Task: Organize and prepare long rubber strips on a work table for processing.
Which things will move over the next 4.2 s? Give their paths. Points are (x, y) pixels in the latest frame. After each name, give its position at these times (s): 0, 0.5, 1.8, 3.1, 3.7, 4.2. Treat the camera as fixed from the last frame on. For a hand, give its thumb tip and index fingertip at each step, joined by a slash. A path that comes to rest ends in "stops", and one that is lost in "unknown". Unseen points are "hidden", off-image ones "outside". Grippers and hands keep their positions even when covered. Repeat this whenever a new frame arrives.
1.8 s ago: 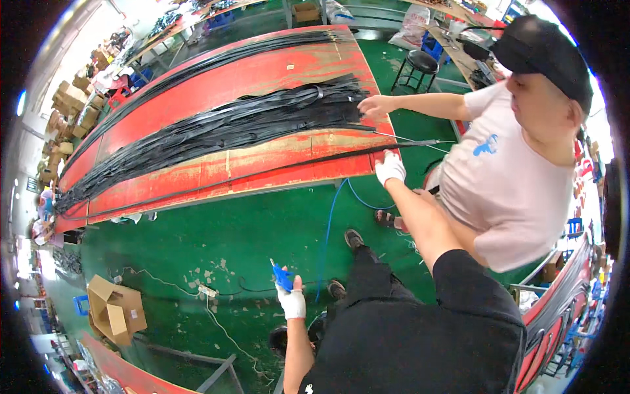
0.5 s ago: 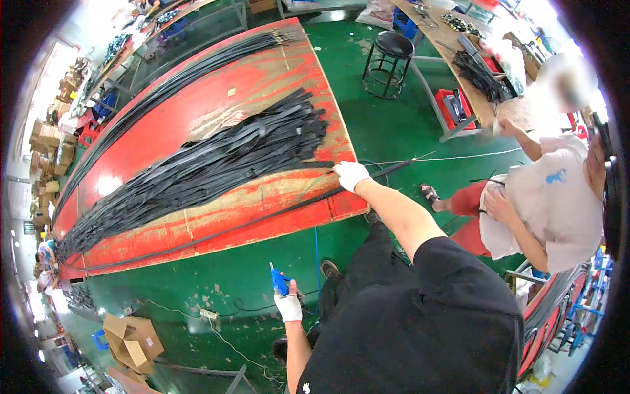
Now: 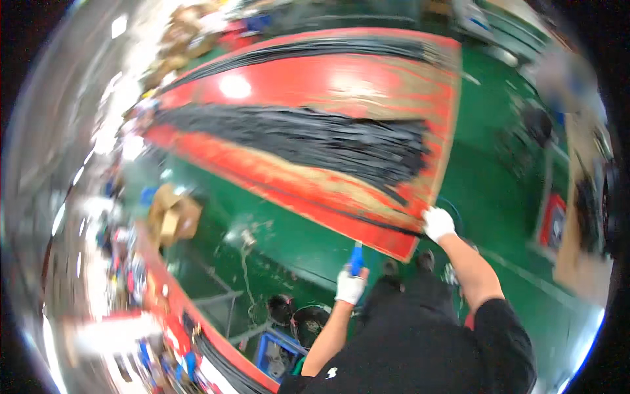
blue air blow gun: (356, 260) (373, 248) (402, 256) (422, 242) (428, 218) (440, 214)
long black rubber-sleeved cable: (281, 193) (281, 193) (281, 193) (291, 201) (277, 202) (269, 202)
thin metal rod with green cord: (497, 259) (442, 208) (429, 269) (475, 276) (454, 251) (449, 240)
left hand: (365, 271)/(361, 269) (386, 253)/(380, 252) (420, 254)/(408, 253) (435, 250)/(424, 251) (438, 230)/(428, 224) (445, 226)/(439, 213)
right hand: (426, 224)/(427, 218) (439, 217)/(441, 215) (438, 265)/(434, 262) (438, 245)/(436, 240) (456, 222)/(456, 223) (464, 212)/(464, 210)

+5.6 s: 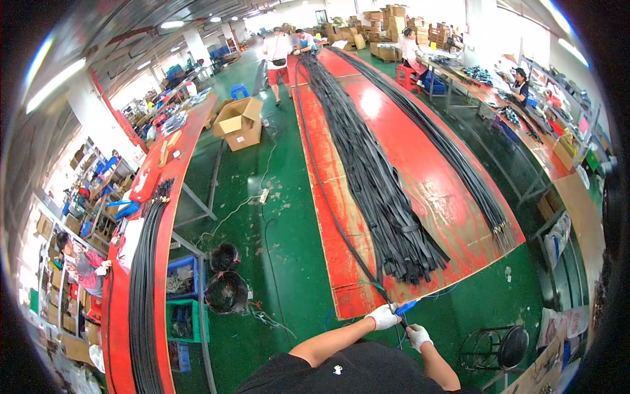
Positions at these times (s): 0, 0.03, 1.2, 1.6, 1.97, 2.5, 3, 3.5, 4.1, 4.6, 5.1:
long black rubber-sleeved cable: (325, 197) (326, 197) (338, 221) (327, 197) (325, 193) stops

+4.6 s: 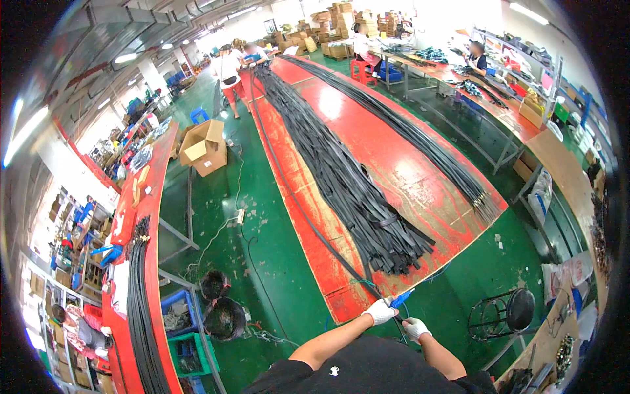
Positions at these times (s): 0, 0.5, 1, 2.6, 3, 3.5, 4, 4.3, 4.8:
blue air blow gun: (401, 298) (400, 299) (401, 300) (395, 317) (400, 321) (409, 319) (410, 304) (411, 301) (412, 296)
thin metal rod with green cord: (398, 327) (397, 327) (398, 327) (389, 346) (388, 341) (397, 336) (401, 324) (404, 323) (405, 319)
left hand: (398, 310)/(394, 304) (398, 311)/(395, 303) (398, 313)/(394, 306) (389, 327)/(394, 317) (391, 329)/(398, 320) (402, 327)/(410, 317) (402, 313)/(406, 304) (404, 309)/(409, 302) (408, 305)/(409, 298)
right hand: (402, 324)/(402, 324) (402, 324)/(402, 324) (402, 324)/(403, 325) (401, 334)/(402, 332) (410, 325)/(410, 325) (422, 311)/(424, 309) (416, 311)/(415, 312) (410, 311)/(407, 310) (403, 309)/(402, 307)

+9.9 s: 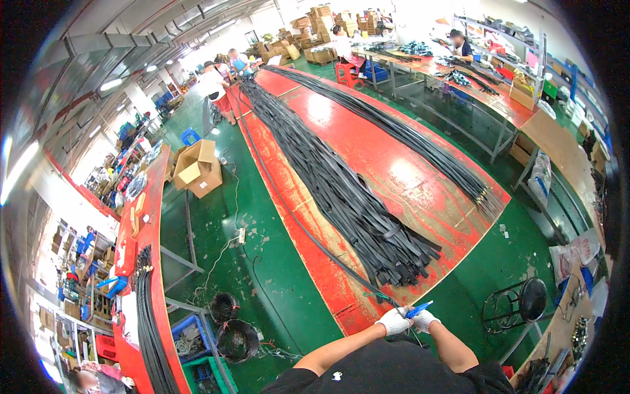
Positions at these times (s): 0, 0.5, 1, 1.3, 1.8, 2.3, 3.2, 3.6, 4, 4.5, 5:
long black rubber-sleeved cable: (288, 209) (301, 214) (309, 206) (319, 194) (325, 205) (344, 212) (312, 204) stops
thin metal rod with green cord: (414, 334) (411, 332) (414, 327) (417, 326) (417, 325) (424, 345) (411, 332) stops
right hand: (404, 318)/(402, 312) (440, 252)/(441, 254) (446, 235)/(449, 240) (452, 197)/(456, 206) (453, 230)/(456, 235) (435, 279)/(432, 280) (430, 293)/(429, 299) (427, 297)/(425, 300) (427, 296)/(425, 300) (425, 299)/(423, 302) (423, 301)/(423, 303)

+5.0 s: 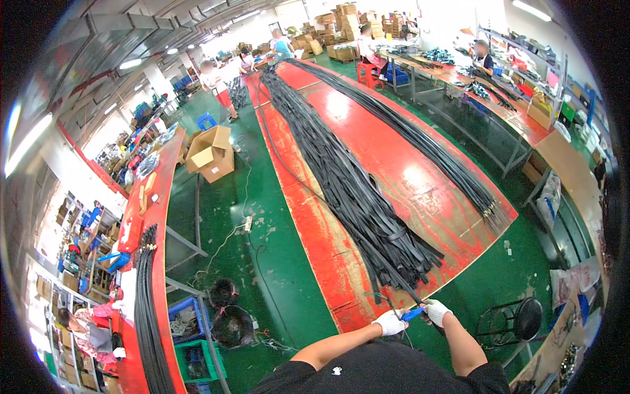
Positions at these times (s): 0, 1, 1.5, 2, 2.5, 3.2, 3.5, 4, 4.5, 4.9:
blue air blow gun: (411, 314) (412, 314) (411, 314) (411, 314) (410, 315) (409, 321) (416, 317) (434, 302) stops
long black rubber-sleeved cable: (319, 197) (317, 198) (319, 198) (321, 200) (319, 199) (316, 203) (346, 156) (423, 93) (422, 144) (428, 149)
thin metal rod with green cord: (406, 334) (406, 334) (406, 335) (407, 335) (406, 336) (400, 342) (407, 338) (426, 319) (423, 307) (427, 308)
left hand: (407, 324)/(408, 314) (408, 324)/(408, 314) (407, 324)/(408, 314) (408, 324)/(407, 315) (405, 325)/(407, 314) (401, 330)/(406, 320) (408, 327)/(414, 317) (429, 310)/(431, 302) (436, 307)/(436, 301) (436, 306)/(434, 300)
right hand: (421, 307)/(420, 308) (421, 310)/(417, 310) (420, 311)/(417, 311) (420, 311)/(417, 311) (421, 310)/(417, 309) (436, 291)/(435, 295) (452, 224)/(455, 230) (480, 142)/(480, 148) (471, 183)/(470, 184) (471, 191)/(472, 194)

